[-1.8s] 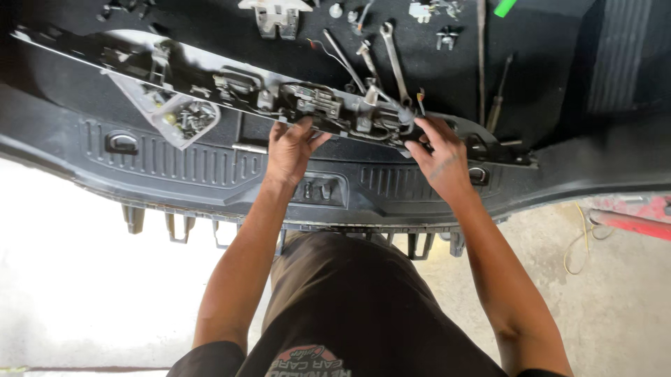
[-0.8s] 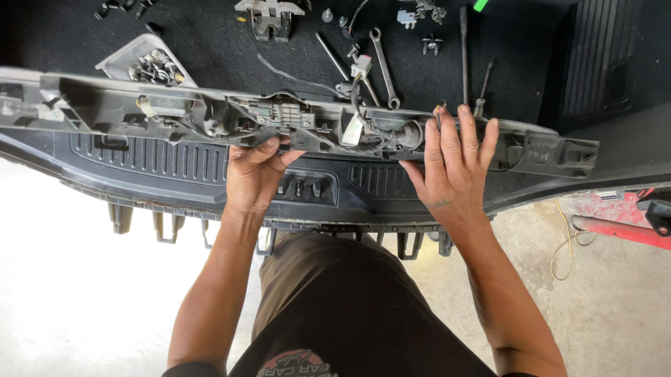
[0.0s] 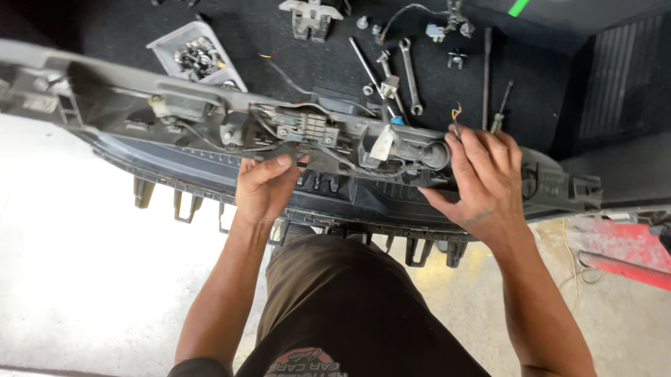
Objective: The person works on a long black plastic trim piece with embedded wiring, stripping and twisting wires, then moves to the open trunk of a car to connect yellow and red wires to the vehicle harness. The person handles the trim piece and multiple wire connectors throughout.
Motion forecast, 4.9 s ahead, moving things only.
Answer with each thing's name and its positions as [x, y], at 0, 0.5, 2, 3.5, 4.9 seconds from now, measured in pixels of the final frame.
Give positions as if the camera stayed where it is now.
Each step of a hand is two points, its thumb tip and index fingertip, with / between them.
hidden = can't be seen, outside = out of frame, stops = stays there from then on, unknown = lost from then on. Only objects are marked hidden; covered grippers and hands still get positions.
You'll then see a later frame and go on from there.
long black plastic trim piece: [294, 130] [270, 142] [332, 94] [327, 83] [322, 62]
thin black cable with orange wire ends: [459, 131] [448, 160] [361, 156] [374, 146] [449, 90]
left hand: [286, 161]/[277, 130] [282, 176]/[268, 116] [298, 115]/[289, 105] [315, 96]/[300, 83] [316, 84]/[316, 78]
right hand: [427, 182]/[451, 135] [423, 204]/[435, 144] [469, 133]/[463, 134] [443, 140]/[419, 163] [413, 125]/[442, 87]

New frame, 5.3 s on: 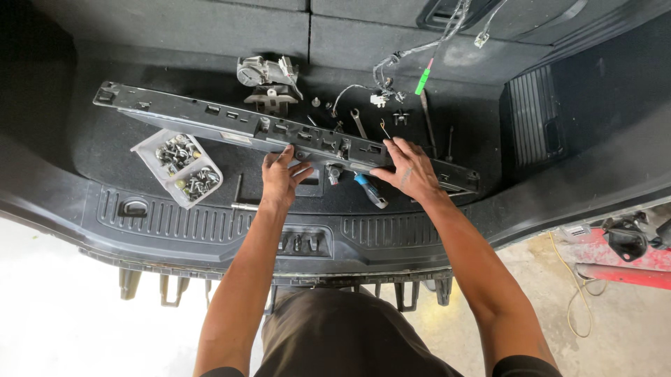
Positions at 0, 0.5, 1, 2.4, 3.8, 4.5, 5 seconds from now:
long black plastic trim piece: [297, 137] [310, 119] stops
thin black cable with orange wire ends: [390, 137] [423, 160] [422, 192] [364, 149] [353, 114] [389, 111] [398, 115]
left hand: [290, 146]/[290, 150] [342, 192]/[347, 186] [361, 184]/[354, 172] [298, 75]/[297, 68] outside outside outside
right hand: [364, 168]/[380, 127] [430, 150]/[430, 140] [443, 178]/[451, 171] [370, 154]/[362, 145] [379, 51]/[375, 32] [397, 40]/[381, 32] [399, 34]/[379, 14]

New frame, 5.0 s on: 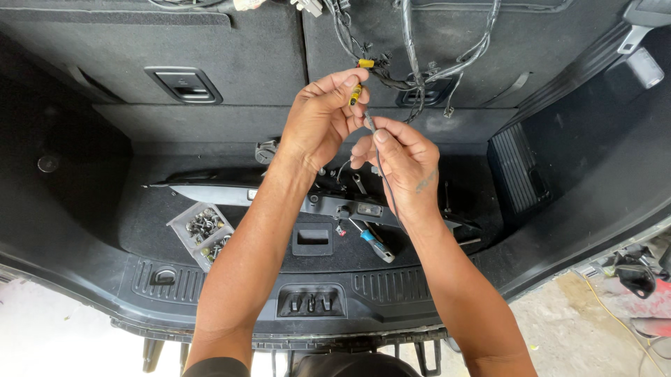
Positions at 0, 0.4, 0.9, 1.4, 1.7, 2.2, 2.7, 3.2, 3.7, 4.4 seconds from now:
thin black cable with orange wire ends: [390, 192] [386, 190] [386, 174] [404, 161] [397, 151] [392, 150] [386, 186] [389, 200] [413, 206] [385, 219]
red and black harness lead with yellow connectors: [359, 82] [363, 83] [366, 81] [369, 80] [368, 75] [373, 68] [372, 72] [373, 77] [376, 80] [379, 89]
left hand: [351, 80]/[364, 74] [354, 78]/[367, 75] [359, 72]/[371, 73] [366, 72]/[377, 72] [362, 68]/[375, 68] [366, 61]/[377, 63] [363, 64]/[373, 66] [366, 71]/[375, 70] [368, 75]/[377, 74] [371, 85]/[381, 80]
right hand: [382, 134]/[366, 122] [384, 132]/[372, 120] [389, 107]/[385, 88] [375, 75]/[373, 81] [372, 67]/[371, 76] [382, 60]/[379, 65] [402, 110]/[399, 90] [404, 110]/[394, 102] [396, 116]/[394, 103] [403, 128]/[405, 127]

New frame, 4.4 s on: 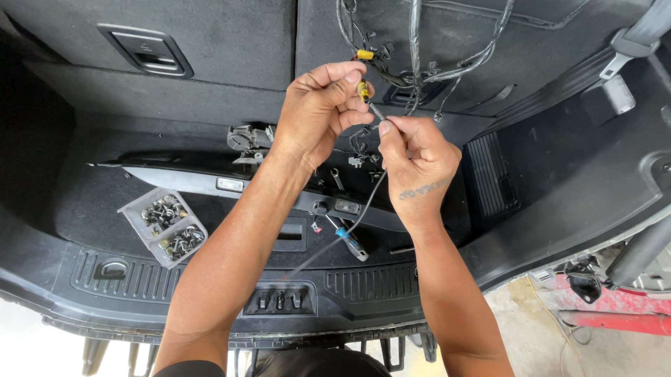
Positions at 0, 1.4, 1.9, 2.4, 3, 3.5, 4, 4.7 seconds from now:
thin black cable with orange wire ends: [356, 222] [366, 217] [364, 211] [361, 202] [331, 206] [339, 228] [331, 216] [331, 210]
red and black harness lead with yellow connectors: [361, 78] [357, 87] [358, 96] [346, 89] [341, 89] [341, 103] [329, 102] [343, 97]
left hand: [352, 71]/[363, 68] [352, 85]/[360, 79] [357, 97]/[361, 92] [346, 97]/[356, 89] [339, 93]/[348, 121] [343, 115]/[352, 136] [316, 113]/[338, 126] [345, 149]/[345, 138]
right hand: [384, 124]/[386, 123] [380, 136]/[389, 143] [382, 140]/[391, 145] [377, 144]/[370, 138] [353, 152]/[341, 157] [352, 160]/[342, 164] [340, 157]/[329, 162] [343, 169]/[337, 155]

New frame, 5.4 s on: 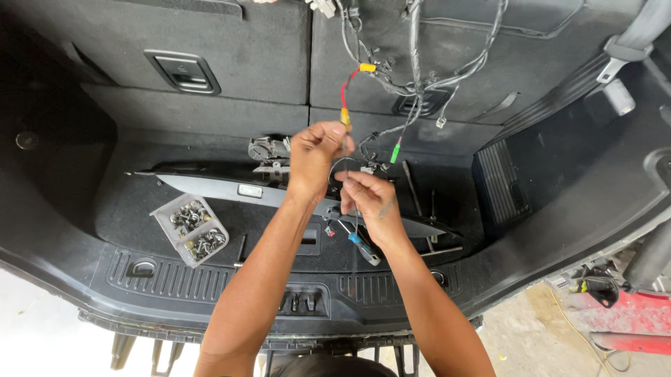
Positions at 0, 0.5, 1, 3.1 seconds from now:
thin black cable with orange wire ends: [355, 215] [360, 236] [371, 248] hidden
red and black harness lead with yellow connectors: [345, 90] [338, 125] hidden hidden
left hand: [339, 125]/[348, 130] [328, 159]/[334, 149] [313, 252]/[316, 246] unknown
right hand: [346, 180]/[336, 176] [365, 246]/[357, 241] [376, 256]/[371, 248] [388, 320]/[377, 315]

